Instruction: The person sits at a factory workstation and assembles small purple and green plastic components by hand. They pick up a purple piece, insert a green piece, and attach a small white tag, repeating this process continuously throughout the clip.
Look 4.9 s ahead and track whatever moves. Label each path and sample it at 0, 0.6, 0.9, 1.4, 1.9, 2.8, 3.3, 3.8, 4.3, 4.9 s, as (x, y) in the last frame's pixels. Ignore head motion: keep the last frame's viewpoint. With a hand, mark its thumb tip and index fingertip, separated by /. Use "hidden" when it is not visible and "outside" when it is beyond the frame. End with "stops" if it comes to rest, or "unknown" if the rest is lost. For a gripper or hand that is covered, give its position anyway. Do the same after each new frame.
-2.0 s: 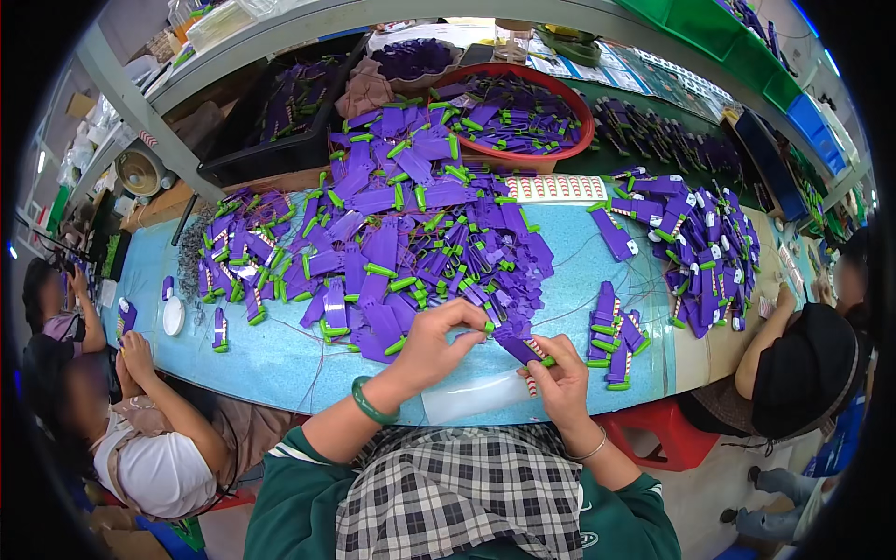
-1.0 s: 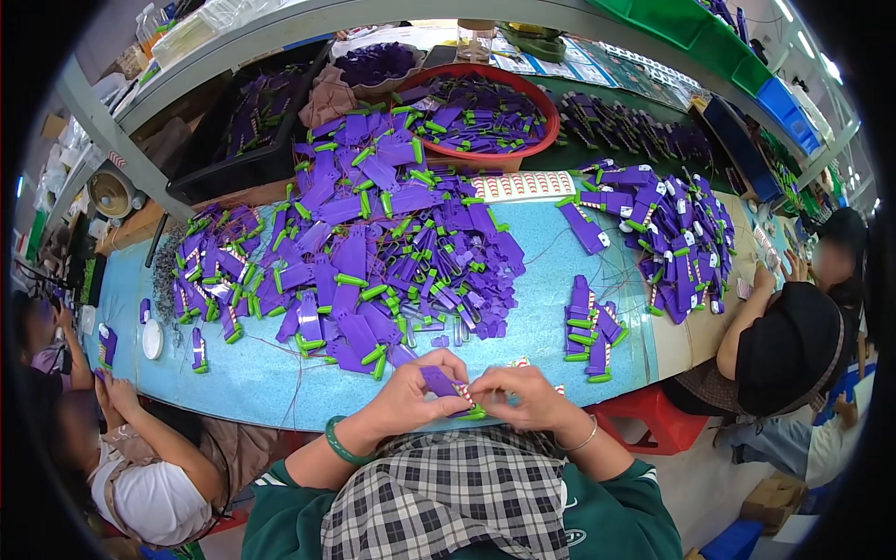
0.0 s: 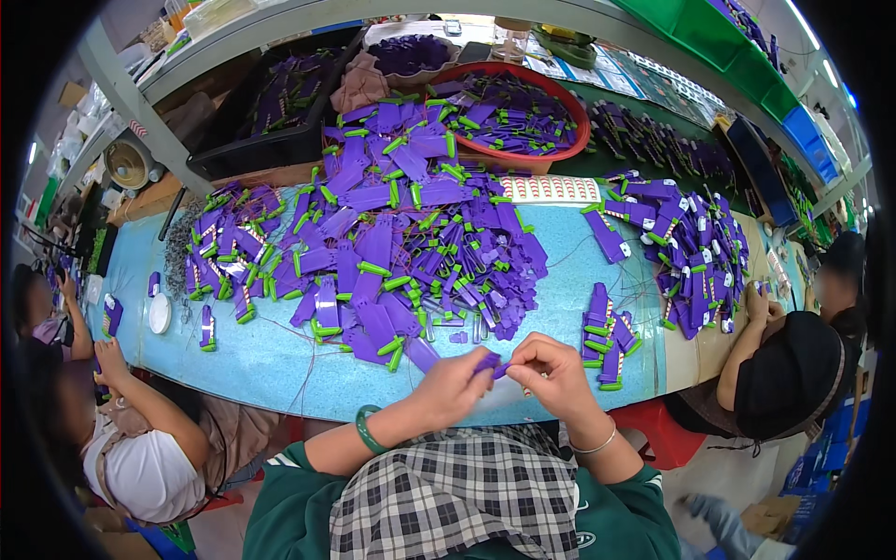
purple toy knife piece with green guard: (486, 364) (501, 379) (617, 325) hidden hidden (628, 331) stops
white sticker backing strip: (487, 396) (487, 396) (487, 396) (487, 396) (487, 396) (469, 397) (444, 391) (421, 390) stops
red and white teeth sticker: (545, 375) (545, 375) (545, 375) (545, 375) (545, 375) (506, 385) (485, 390) (486, 392) stops
red and white teeth sticker: (530, 379) (530, 379) (530, 379) (530, 379) (530, 379) (504, 394) (469, 392) (475, 395) hidden hidden
bunch of purple and green pieces: hidden hidden hidden (486, 197) (413, 156) hidden hidden hidden hidden hidden
purple plastic piece with green guard: (508, 218) (508, 218) (515, 222) (526, 228) (538, 235) hidden hidden hidden hidden hidden
left hand: (490, 374)/(490, 368) (512, 388)/(508, 392) (512, 261)/(524, 250) (502, 226)/(507, 221) (418, 160)/(425, 149) (444, 377)/(448, 380) (423, 376)/(430, 367) (454, 379)/(459, 376) (453, 379)/(461, 379) (476, 383)/(476, 383)
right hand: (506, 372)/(513, 369) (509, 370)/(517, 372) (608, 319)/(617, 309) (551, 279)/(555, 262) (535, 241)/(538, 231) (505, 412)/(509, 380) (480, 405)/(486, 385) (480, 395)/(481, 381) (491, 409)/(496, 400) (491, 399)/(495, 386)

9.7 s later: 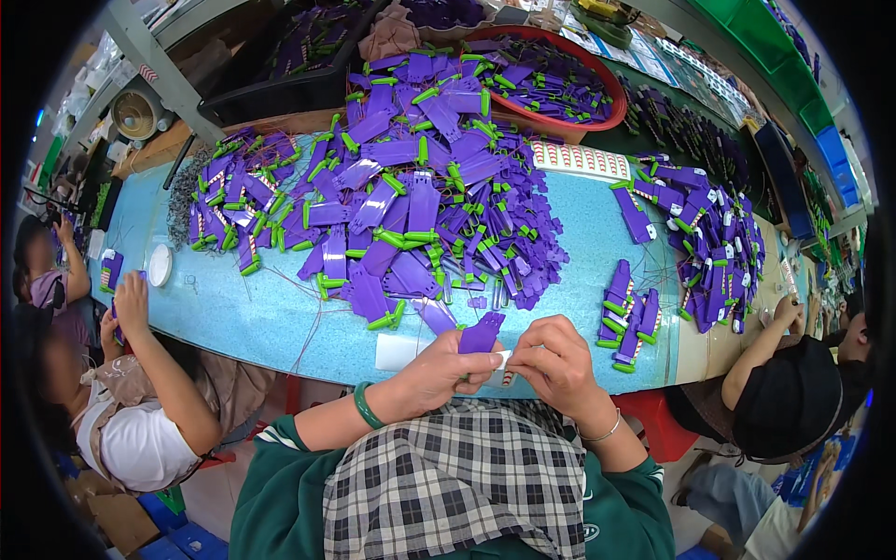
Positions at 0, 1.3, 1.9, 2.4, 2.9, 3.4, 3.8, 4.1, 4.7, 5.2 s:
purple toy knife piece with green guard: (479, 339) (483, 344) (485, 346) (486, 345) (487, 347) (489, 354) (468, 342) (465, 332) (450, 316) (451, 319)
left hand: (499, 358)/(498, 359) (504, 364)/(503, 358) (499, 358)/(502, 356) (506, 364)/(505, 360) (505, 365)/(508, 362) (497, 376)/(503, 371) (473, 360)/(472, 361) (481, 350)/(472, 345) (467, 329)/(464, 326) (473, 333)/(470, 330)
right hand: (510, 368)/(519, 358) (512, 376)/(518, 363) (514, 387)/(521, 377) (509, 380)/(518, 366) (509, 382)/(519, 372) (509, 385)/(514, 374) (531, 360)/(534, 355) (504, 340)/(512, 329) (495, 324)/(500, 308) (495, 324)/(502, 308)

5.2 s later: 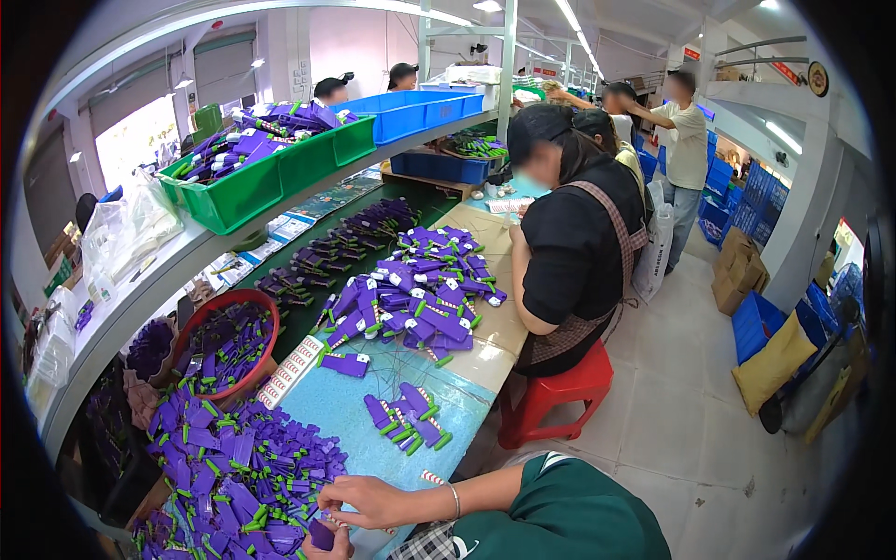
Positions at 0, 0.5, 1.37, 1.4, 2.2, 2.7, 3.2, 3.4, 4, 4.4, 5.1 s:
purple toy knife piece with green guard: (322, 535) (307, 539) (320, 530) (320, 530) (320, 523) (323, 522) (328, 524) (328, 524) (352, 528) (328, 535) (363, 544)
red and white teeth sticker: hidden (318, 522) (338, 514) (338, 516) (335, 516) (338, 518) (342, 518) (343, 521) (349, 534) (355, 534) (367, 535)
left hand: (341, 529)/(340, 529) (329, 534)/(327, 543) (320, 529)/(328, 517) (318, 529)/(328, 517) (326, 529)/(321, 508) (332, 532)/(323, 510) (346, 530)/(335, 513) (346, 530)/(338, 512) (347, 522)/(373, 540) (338, 540)/(326, 534) (354, 553)/(353, 552)
right hand: (335, 516)/(328, 505) (333, 517)/(328, 508) (344, 520)/(343, 517) (343, 521)/(343, 518) (338, 522)/(339, 517) (343, 524)/(342, 517) (345, 522)/(350, 516) (344, 520)/(349, 517) (351, 549)/(340, 537) (333, 498)/(324, 504) (345, 537)/(364, 548)

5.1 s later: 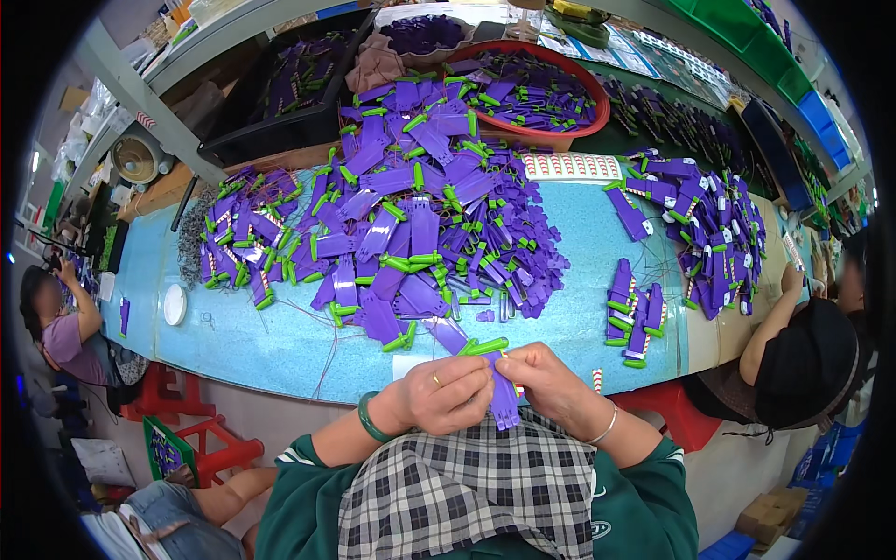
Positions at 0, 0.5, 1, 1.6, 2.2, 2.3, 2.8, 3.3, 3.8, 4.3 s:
purple toy knife piece with green guard: (501, 388) (526, 349) (517, 316) (479, 296) (477, 315) (474, 317) (484, 350) (482, 394) (383, 294) (501, 354)
red and white teeth sticker: (517, 384) (533, 348) (546, 318) (513, 301) hidden hidden hidden hidden (407, 299) hidden
left hand: (481, 386)/(487, 389) (508, 358)/(514, 351) (484, 309)/(493, 300) (459, 312)/(463, 298) (438, 304)/(442, 296) (438, 305)/(441, 300) (473, 353)/(479, 338) (490, 407)/(487, 395) (397, 291)/(401, 277) (508, 363)/(503, 353)
right hand: (491, 365)/(495, 389) (534, 359)/(534, 350) (526, 335)/(520, 311) (482, 313)/(471, 291) (501, 338)/(500, 311) (501, 335)/(497, 313) (492, 361)/(484, 338) (498, 404)/(500, 394) (538, 317)/(547, 308) (516, 351)/(522, 349)

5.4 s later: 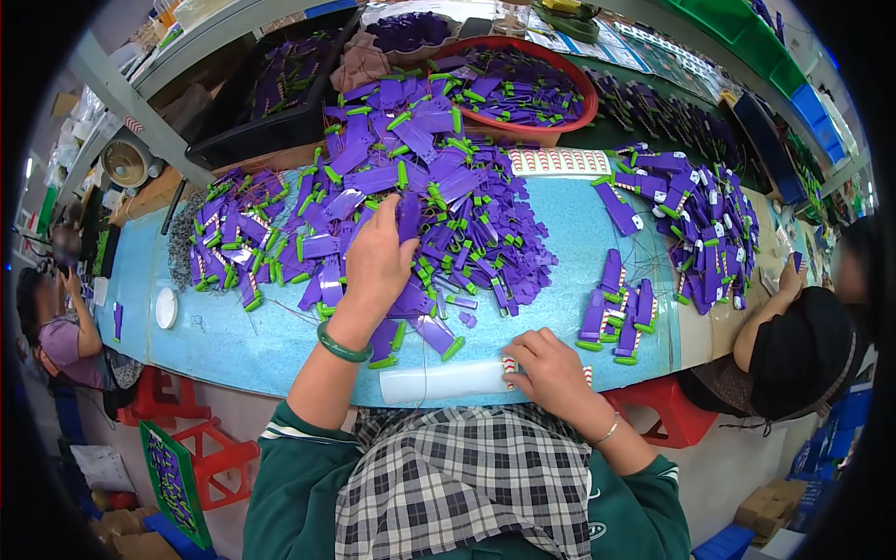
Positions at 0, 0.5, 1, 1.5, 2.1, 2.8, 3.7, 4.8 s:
purple toy knife piece with green guard: (407, 218) (472, 340) (463, 334) (472, 327) (473, 330) (481, 344) (483, 364) (538, 311)
red and white teeth sticker: (510, 371) (500, 377) (495, 338) (492, 337) (494, 341) (501, 351) (496, 363) (551, 314)
left hand: (411, 239)/(396, 202) (482, 354)/(487, 346) (488, 350)/(487, 351) (476, 346)/(487, 313) (480, 357)/(491, 314) (491, 360)/(503, 350) (476, 370)/(473, 371) (468, 312)/(463, 302)
right hand: (512, 373)/(514, 356) (498, 367)/(502, 363) (512, 342)/(517, 326) (490, 349)/(498, 345) (492, 352)/(500, 348) (493, 355)/(510, 347) (498, 340)/(489, 332) (538, 333)/(537, 316)

